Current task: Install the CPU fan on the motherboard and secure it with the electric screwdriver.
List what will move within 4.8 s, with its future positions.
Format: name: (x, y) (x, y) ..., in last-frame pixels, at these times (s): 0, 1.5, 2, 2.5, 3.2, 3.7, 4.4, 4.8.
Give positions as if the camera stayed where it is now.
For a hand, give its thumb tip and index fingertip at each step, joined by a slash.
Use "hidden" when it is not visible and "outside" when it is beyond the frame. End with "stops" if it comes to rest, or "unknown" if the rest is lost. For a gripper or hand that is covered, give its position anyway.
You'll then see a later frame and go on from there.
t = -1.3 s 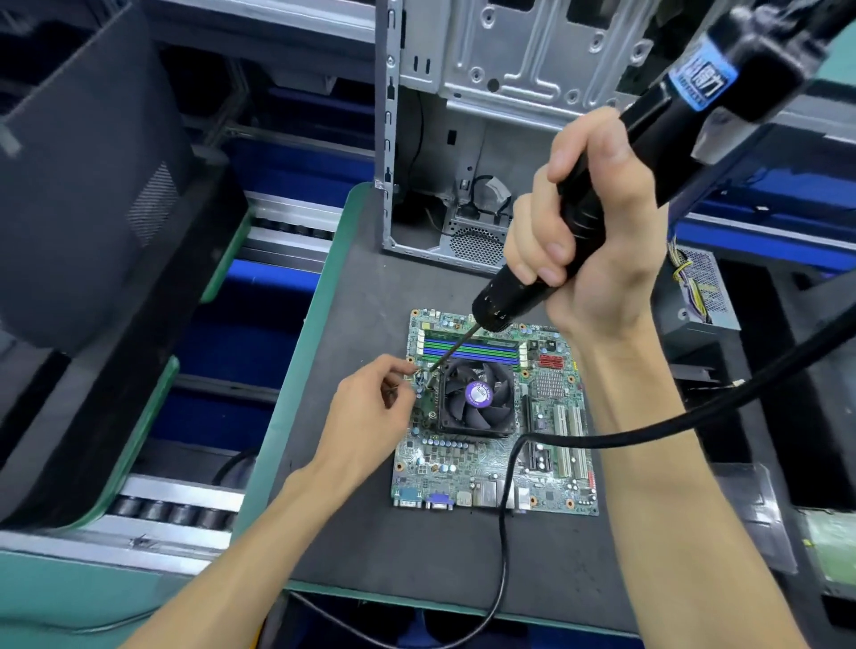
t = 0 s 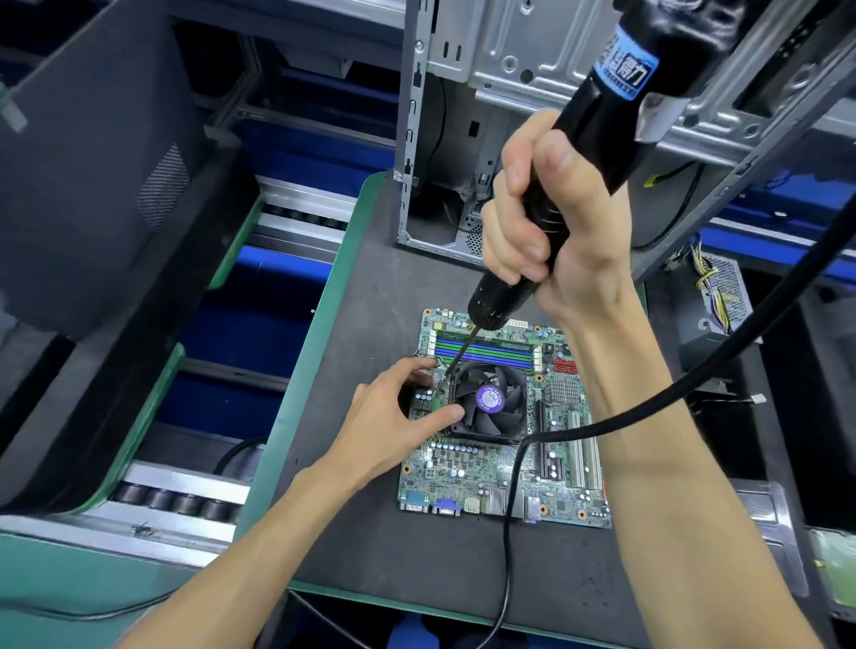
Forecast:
black electric screwdriver: (591, 145) outside outside outside outside outside outside hidden
left hand: (458, 406)/(435, 360) (437, 581)/(468, 623) outside outside outside outside (446, 465)/(461, 443) (398, 402)/(400, 376)
right hand: (516, 136)/(505, 191) outside outside outside outside outside (525, 483)/(525, 422) (541, 421)/(544, 370)

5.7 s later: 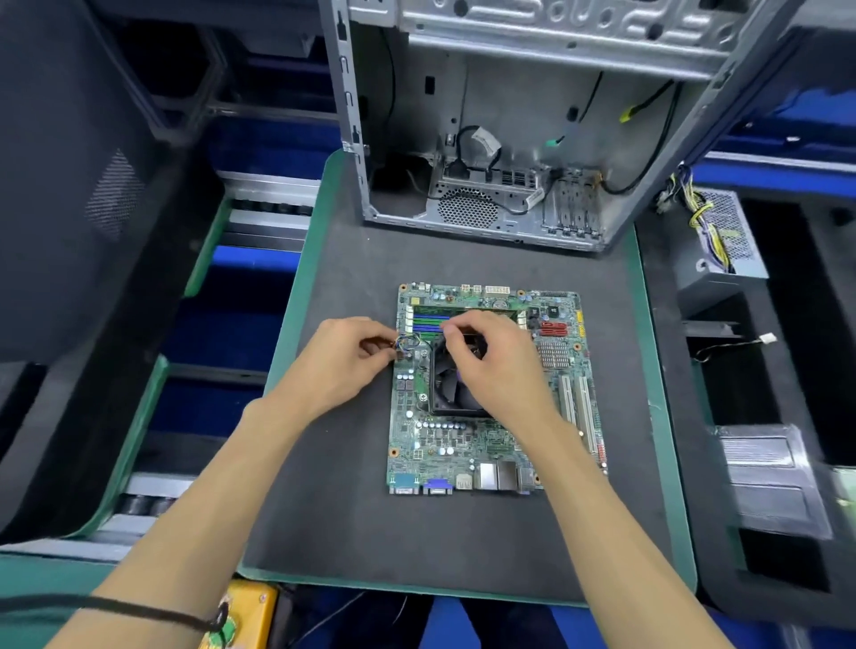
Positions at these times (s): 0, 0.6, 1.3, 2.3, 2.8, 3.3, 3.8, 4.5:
left hand: (391, 350)/(396, 340) (398, 349)/(399, 347) (392, 353)/(398, 349) (394, 352)/(401, 345) (393, 351)/(399, 345) (394, 354)/(402, 348) (397, 356)/(381, 362) (393, 354)/(387, 359)

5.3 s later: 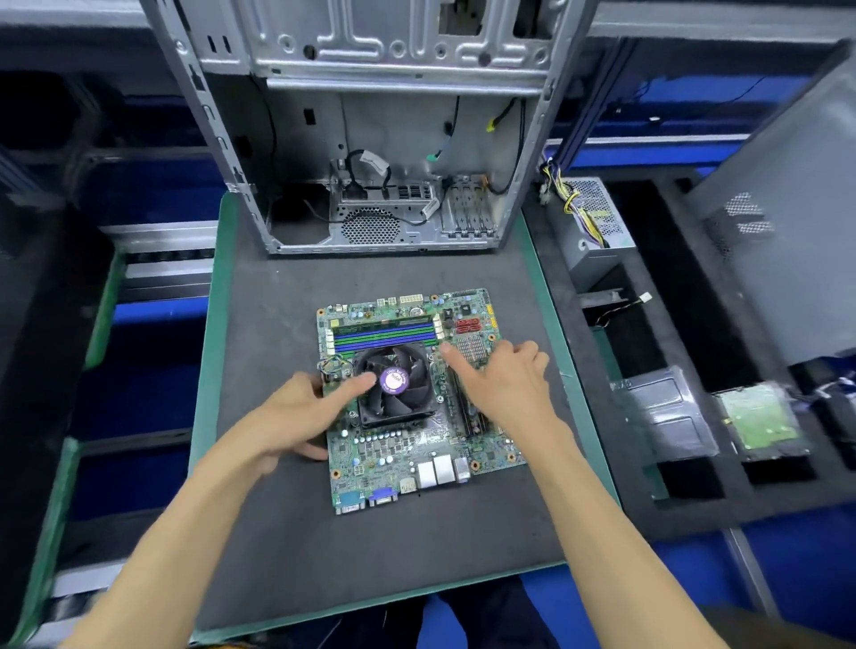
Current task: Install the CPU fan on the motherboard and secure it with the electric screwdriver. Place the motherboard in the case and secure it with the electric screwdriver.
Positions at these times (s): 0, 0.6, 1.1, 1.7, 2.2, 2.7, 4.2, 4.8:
green motherboard with CPU fan: (421, 399) (427, 399) (616, 397) (691, 414) (684, 409) (690, 388) stops
open metal computer case: (374, 100) (374, 100) (374, 100) (374, 100) (374, 100) (374, 100) (379, 79) (373, 143)
left hand: (377, 375)/(363, 394) (394, 402)/(360, 402) (608, 391)/(533, 388) (699, 415)/(603, 410) (683, 409)/(572, 402) (642, 339)/(568, 343) (223, 144)/(214, 129) (172, 167)/(151, 193)
right hand: (446, 344)/(499, 354) (478, 326)/(508, 358) (671, 319)/(689, 356) (737, 354)/(738, 389) (737, 354)/(755, 375) (736, 297)/(741, 292) (517, 161)/(526, 169) (556, 164)/(555, 165)

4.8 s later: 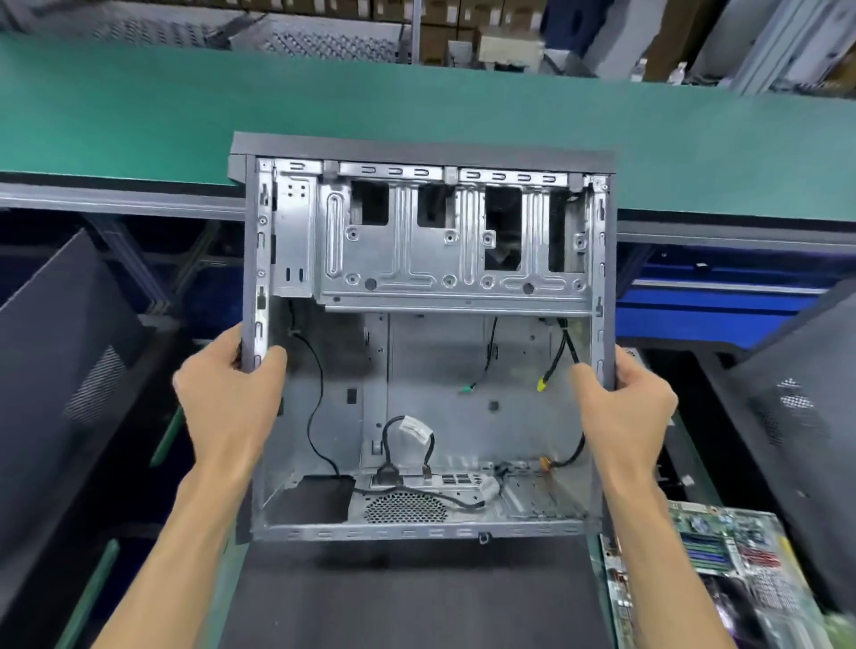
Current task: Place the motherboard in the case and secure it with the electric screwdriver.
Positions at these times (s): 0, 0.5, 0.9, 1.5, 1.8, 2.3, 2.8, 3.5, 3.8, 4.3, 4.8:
open metal computer case: (425, 341) (420, 444) (419, 452) (407, 464) (404, 472) (407, 471) (397, 464) stops
black cable bundle with orange, yellow and green connectors: (564, 355) (564, 355) (564, 355) (564, 355) (555, 458) (574, 473) (526, 509) (544, 471) (553, 475) (548, 470) (547, 468)
left hand: (269, 356)/(250, 379) (278, 421)/(280, 430) (280, 430)/(277, 430) (536, 443)/(477, 429) (547, 436)/(482, 431) (563, 454)/(571, 458) (531, 454)/(538, 472) (478, 424)/(481, 434) (537, 433)/(521, 459) (520, 440)/(534, 426) (521, 457)/(528, 442)
right hand: (582, 374)/(580, 381) (563, 426)/(585, 455) (556, 439)/(585, 465) (589, 390)/(587, 435) (588, 394)/(582, 444) (584, 397)/(582, 449) (544, 407)/(557, 436) (553, 409)/(576, 456) (550, 407)/(569, 449) (552, 405)/(565, 448) (552, 407)/(573, 452)

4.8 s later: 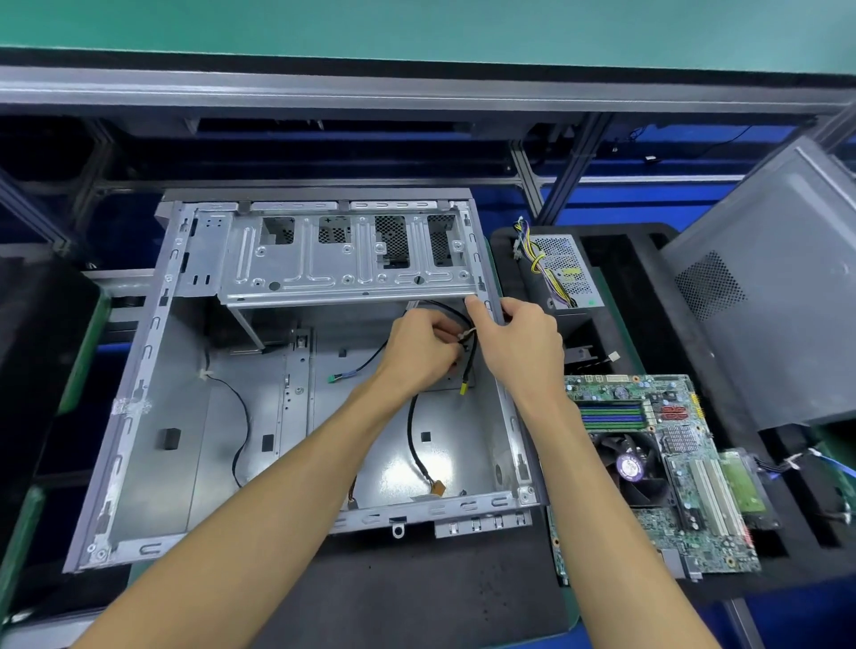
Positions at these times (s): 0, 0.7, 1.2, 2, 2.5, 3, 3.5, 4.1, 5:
black cable bundle with orange, yellow and green connectors: (465, 355) (465, 358) (467, 361) (467, 359) (466, 361) (449, 346) (404, 347) (409, 362) (452, 355)
left hand: (449, 351)/(456, 336) (453, 338)/(458, 351) (466, 342)/(464, 340) (449, 328)/(463, 341) (455, 349)/(463, 364) (428, 347)/(444, 343) (429, 323)/(423, 324) (388, 380)/(381, 383) (446, 382)/(433, 376)

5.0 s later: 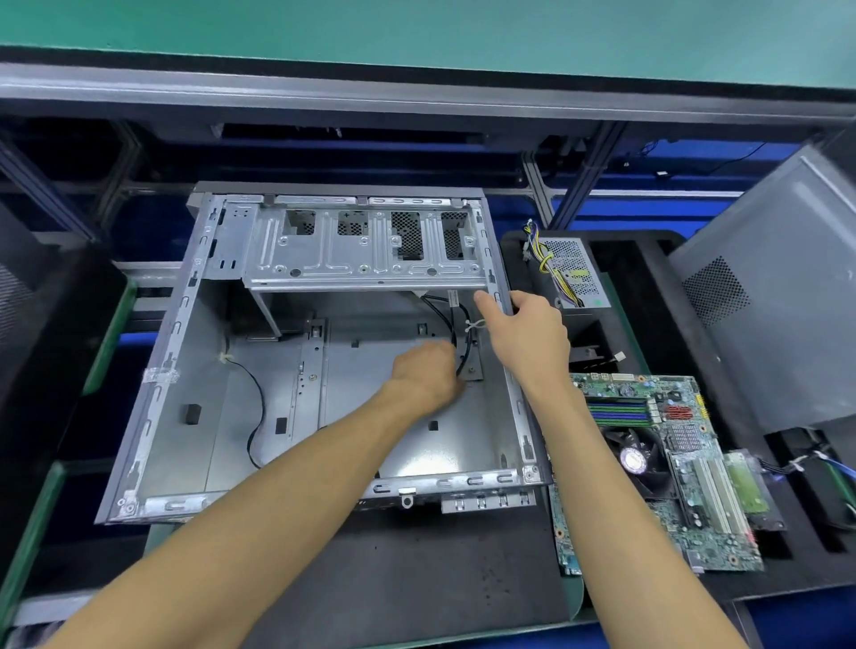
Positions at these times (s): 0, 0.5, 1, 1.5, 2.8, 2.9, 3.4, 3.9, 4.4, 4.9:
black cable bundle with orange, yellow and green connectors: (461, 348) (382, 319) (395, 236) (396, 225) (400, 221) (400, 218) (367, 229) (395, 222) (403, 220) (404, 220)
thin black cable with white label: (262, 408) (262, 408) (262, 408) (251, 435) (138, 128) (182, 145) (365, 277) (387, 280) (413, 287) (367, 253)
left hand: (455, 376)/(442, 369) (388, 326)/(386, 347) (327, 278)/(343, 309) (262, 415)/(250, 430) (91, 142)/(124, 158) (143, 144)/(180, 164) (396, 270)/(399, 285) (405, 298)/(383, 278) (427, 300)/(417, 294) (329, 213)/(344, 244)
right hand: (484, 290)/(501, 325) (479, 296)/(478, 254) (385, 240)/(393, 276) (386, 227)/(388, 267) (389, 233)/(395, 254) (389, 233)/(393, 253) (363, 237)/(359, 244) (384, 232)/(391, 257) (392, 231)/(387, 246) (394, 222)/(388, 239)

